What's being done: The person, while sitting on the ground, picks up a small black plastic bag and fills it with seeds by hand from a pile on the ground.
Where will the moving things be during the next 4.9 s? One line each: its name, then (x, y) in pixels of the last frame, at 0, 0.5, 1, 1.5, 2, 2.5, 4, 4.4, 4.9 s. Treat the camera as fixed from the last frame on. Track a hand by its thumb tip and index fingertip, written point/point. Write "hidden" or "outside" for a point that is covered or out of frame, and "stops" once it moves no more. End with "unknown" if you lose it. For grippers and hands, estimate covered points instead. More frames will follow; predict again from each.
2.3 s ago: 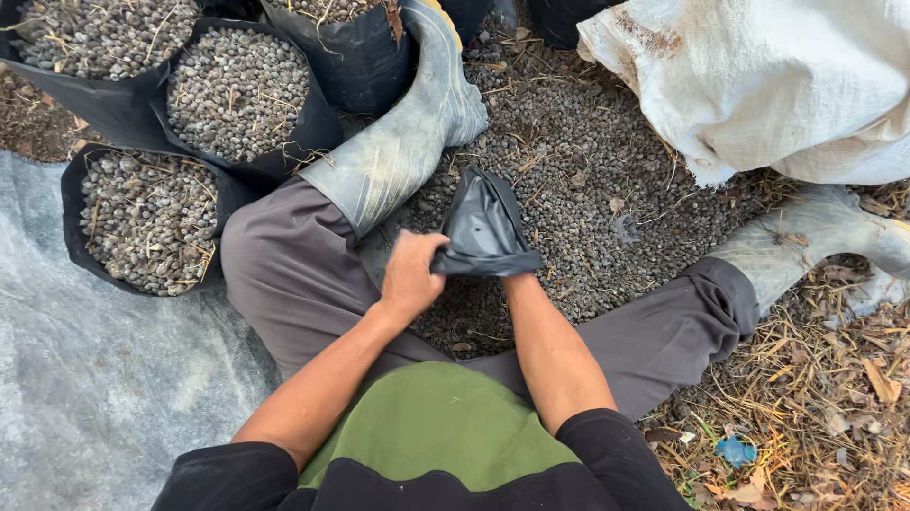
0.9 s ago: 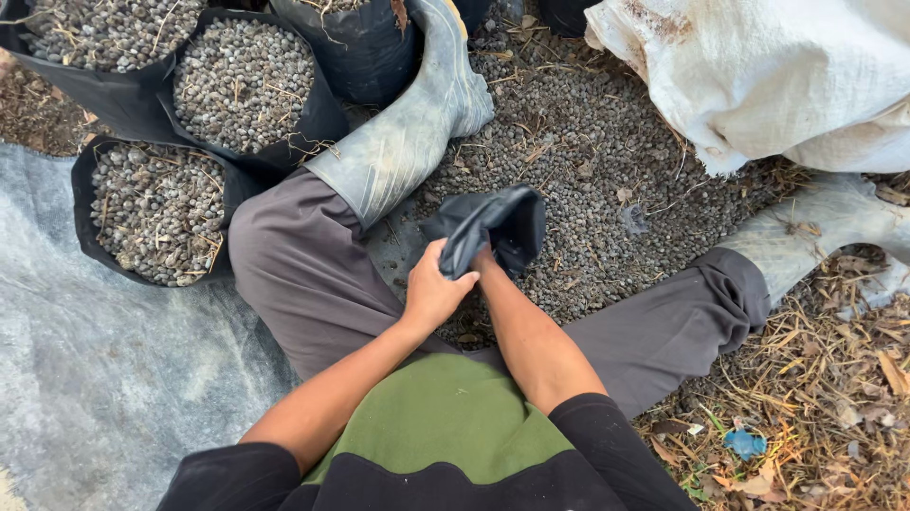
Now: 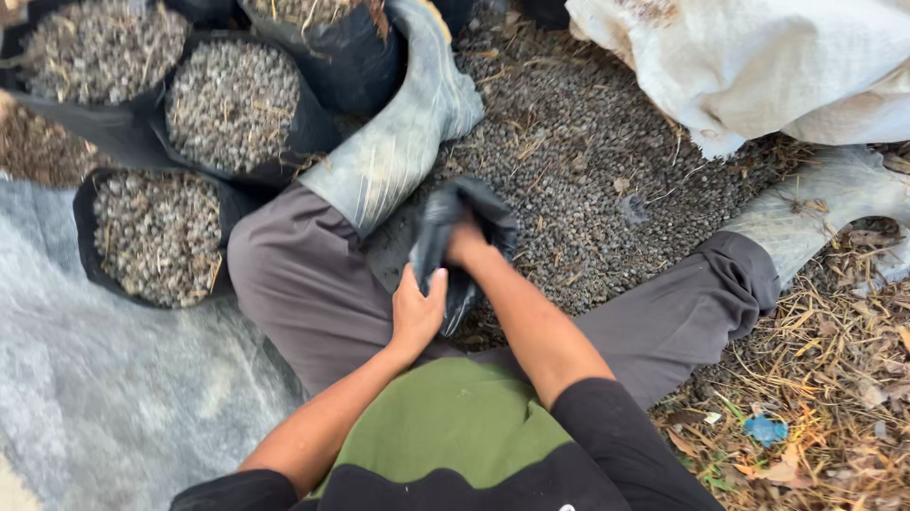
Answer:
small black plastic bag: (461, 244) (459, 233) (488, 199) (492, 222) (497, 223) (504, 212) (475, 203) stops
small clear plastic cup: (631, 209) (631, 209) (618, 224) (635, 225) (747, 217) (712, 236) (654, 227) stops
black bag filled with seeds: (156, 237) (156, 237) (156, 237) (156, 237) (156, 237) hidden (319, 236) (252, 218) (187, 207)
left hand: (440, 271)/(428, 260) (410, 253)/(407, 237) (430, 246)/(429, 232) (454, 261)/(449, 251) (463, 269)/(463, 263) (479, 257)/(471, 250) (343, 287)/(346, 284) (161, 254)/(170, 257) (292, 208)/(207, 202)
right hand: (436, 225)/(442, 203) (653, 201)/(671, 201) (614, 221)/(634, 212) (635, 231)/(661, 209) (753, 221)/(757, 212) (709, 228)/(709, 227) (659, 211)/(663, 215) (665, 204)/(671, 207) (667, 208)/(671, 215)

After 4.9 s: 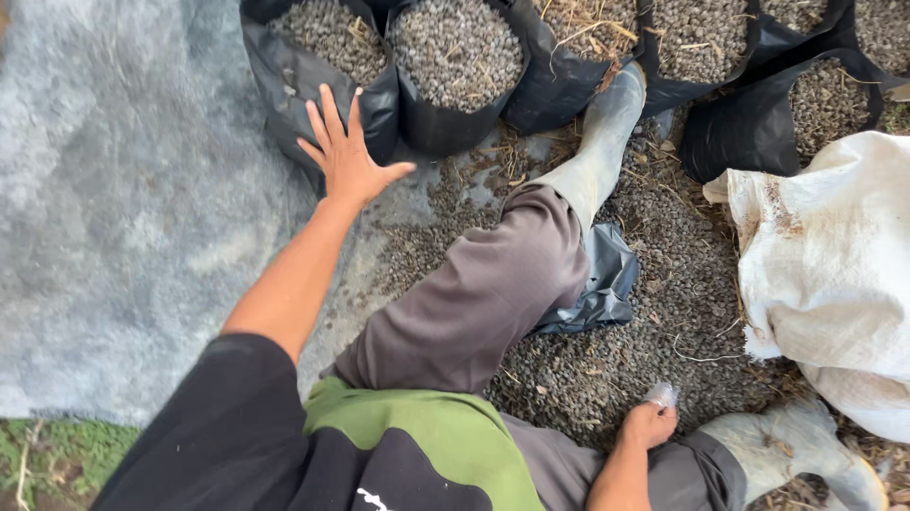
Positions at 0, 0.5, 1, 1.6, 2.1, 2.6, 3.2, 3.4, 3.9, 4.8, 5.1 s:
small black plastic bag: (603, 281) (603, 281) (603, 281) (603, 281) (603, 281) (643, 353) (614, 320) (614, 320) (602, 305) (587, 190) (602, 197)
small clear plastic cup: (661, 396) (661, 398) (666, 411) (650, 434) (648, 437) (636, 443) (647, 455) (642, 450) (641, 447) hidden hidden
black bag filled with seeds: (321, 78) (314, 80) (289, 86) stops
left hand: (401, 154)/(340, 89) (379, 119)/(337, 49) (323, 152)/(292, 116) (511, 273)/(496, 254) (473, 310)/(461, 295) (562, 366)/(552, 375) (563, 406)/(547, 371) (569, 415)/(555, 384) (609, 382)/(591, 380) (598, 187)/(601, 187) (590, 194)/(600, 198)
right hand: (669, 388)/(664, 394) (666, 386)/(671, 394) (671, 411)/(672, 413) (649, 440)/(666, 427) (649, 443)/(662, 432) (639, 449)/(653, 436) (649, 455)/(670, 454) (650, 452)/(665, 447) (644, 448)/(658, 457) (465, 270)/(461, 252) (432, 251)/(434, 234)

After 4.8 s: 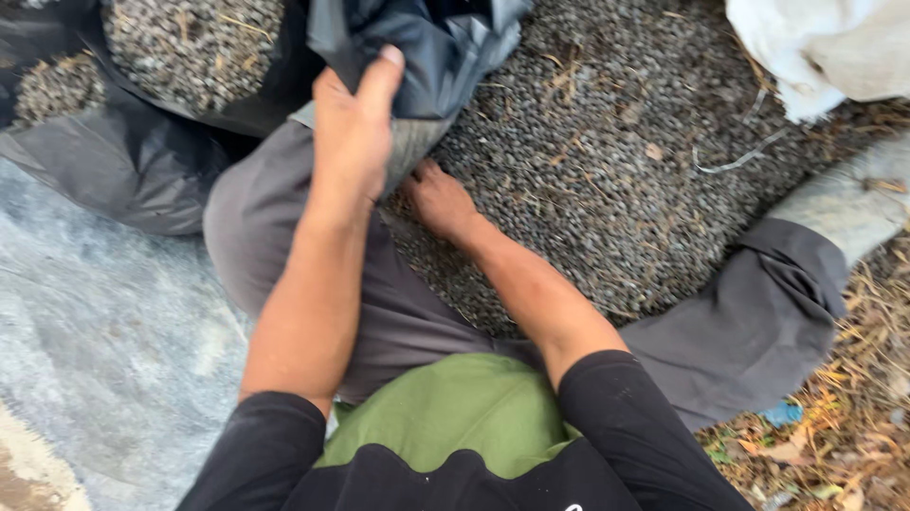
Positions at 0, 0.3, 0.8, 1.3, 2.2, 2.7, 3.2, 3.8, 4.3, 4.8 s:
small black plastic bag: (419, 45) (437, 38) (434, 60) (455, 40) (523, 95) (549, 189) (550, 181) (537, 233) (494, 208) (484, 189)
small clear plastic cup: hidden hidden hidden hidden hidden (693, 267) (675, 255) (677, 252) (677, 261) (677, 261)
left hand: (391, 53)/(403, 44) (396, 65)/(416, 56) (394, 71)/(415, 60) (417, 84)/(429, 77) (484, 152)/(495, 145) (513, 212)/(515, 212) (496, 192)/(497, 175) (509, 191)/(514, 169) (532, 245)/(532, 243) (513, 186)/(501, 154)
right hand: (416, 195)/(400, 182) (381, 197)/(373, 179) (520, 215)/(526, 214) (401, 182)/(392, 164) (482, 258)/(481, 250) (702, 260)/(715, 251) (669, 241)/(679, 235) (671, 245)/(689, 231) (523, 233)/(538, 197) (539, 234)/(533, 220)

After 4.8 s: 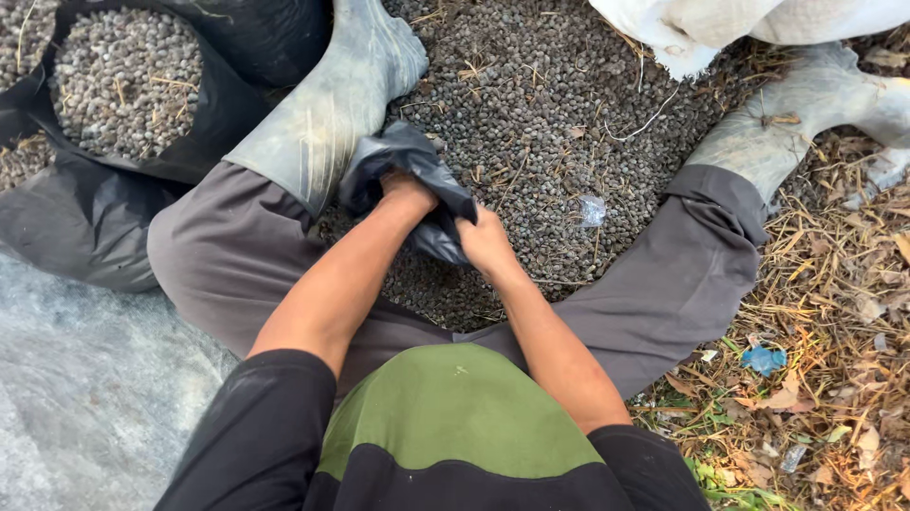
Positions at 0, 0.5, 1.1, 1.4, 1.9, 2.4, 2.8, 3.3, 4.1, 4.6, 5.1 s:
small black plastic bag: (408, 187) (412, 193) (419, 185) (417, 204) (420, 198) (420, 198) (420, 198) (403, 202) (413, 197) stops
small clear plastic cup: (591, 212) (591, 212) (591, 212) (591, 212) (591, 212) (570, 213) (551, 219) (490, 198) (531, 252) stops
left hand: (440, 182)/(426, 156) (429, 202)/(420, 173) (412, 188)/(408, 185) (423, 152)/(405, 167) (496, 229)/(492, 212) (526, 243)/(523, 210) (539, 257)/(545, 229) (441, 284)/(426, 271) (520, 219)/(504, 171) (519, 192)/(520, 176) (530, 173)/(530, 155)
right hand: (462, 217)/(456, 205) (425, 205)/(418, 195) (420, 219)/(423, 198) (438, 249)/(427, 233) (600, 215)/(635, 194) (570, 211)/(584, 206) (573, 214)/(570, 208) (513, 200)/(517, 188) (573, 219)/(581, 206) (586, 219)/(589, 207) (557, 259)/(550, 241)

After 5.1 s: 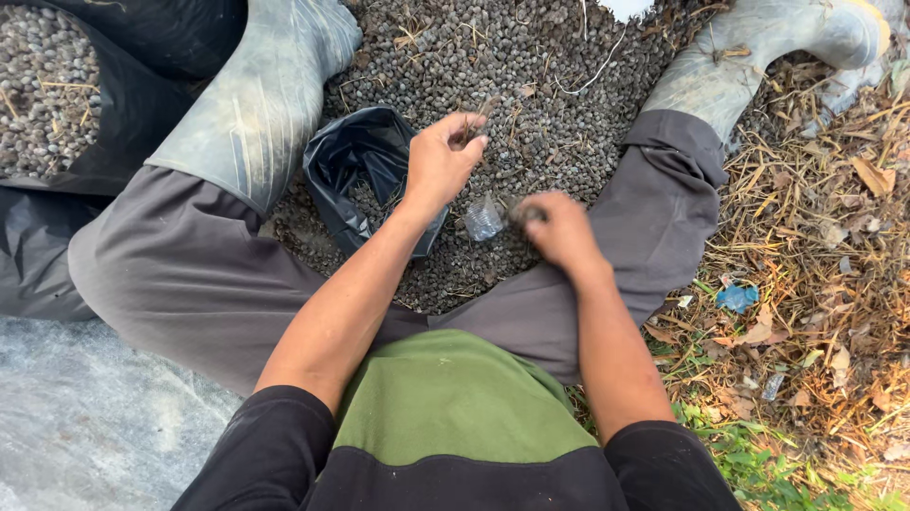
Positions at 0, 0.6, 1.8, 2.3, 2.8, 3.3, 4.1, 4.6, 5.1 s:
bunch of dry twigs and debris: hidden hidden hidden hidden hidden (583, 115) (585, 136) (519, 152) (586, 129)
left hand: (482, 140)/(481, 119) (498, 185)/(499, 154) (475, 183)/(480, 132) (473, 189)/(466, 148) (450, 206)/(461, 174) (477, 153)/(475, 128) (496, 160)/(500, 145) (493, 125)/(503, 116) (457, 120)/(464, 113)
right hand: (525, 226)/(516, 209) (507, 175)/(531, 141) (588, 144)/(617, 104) (560, 151)/(559, 138) (521, 171)/(532, 135) (569, 125)/(576, 112) (570, 144)/(572, 137) (513, 161)/(511, 131) (583, 128)/(589, 105)

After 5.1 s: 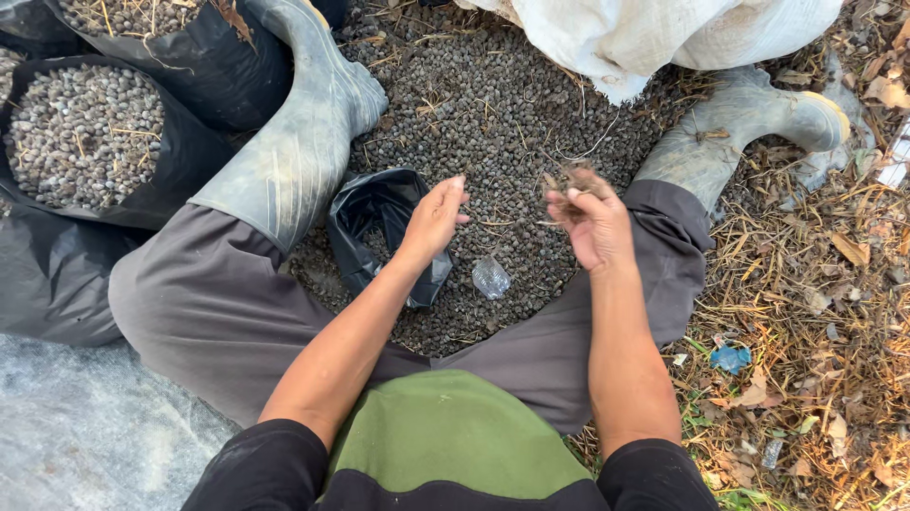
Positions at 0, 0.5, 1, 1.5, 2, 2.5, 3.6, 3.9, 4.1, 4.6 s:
small black plastic bag: (381, 234) (381, 234) (374, 231) (362, 228) (352, 237) (378, 248) stops
small clear plastic cup: (491, 277) (491, 277) (491, 277) (491, 277) (491, 277) (477, 283) (614, 217) (587, 224) (558, 232) (548, 234)
bunch of dry twigs and debris: (572, 194) (790, 223) hidden hidden hidden hidden hidden hidden hidden hidden
left hand: (460, 181)/(465, 177) (424, 200)/(426, 195) (401, 202)/(402, 189) (387, 231)/(365, 189) (387, 216)/(382, 209) (471, 277)/(461, 262) (475, 262)/(463, 232) (477, 263)/(468, 232) (492, 271)/(484, 234) (509, 280)/(512, 251)
right hand: (570, 194)/(574, 175) (786, 210)/(793, 206) (445, 274)/(447, 247) (380, 280)/(366, 242) (452, 250)/(453, 225) (463, 295)/(467, 266) (608, 217)/(625, 208) (589, 218)/(592, 210) (562, 224)/(563, 217) (561, 231)/(549, 229)

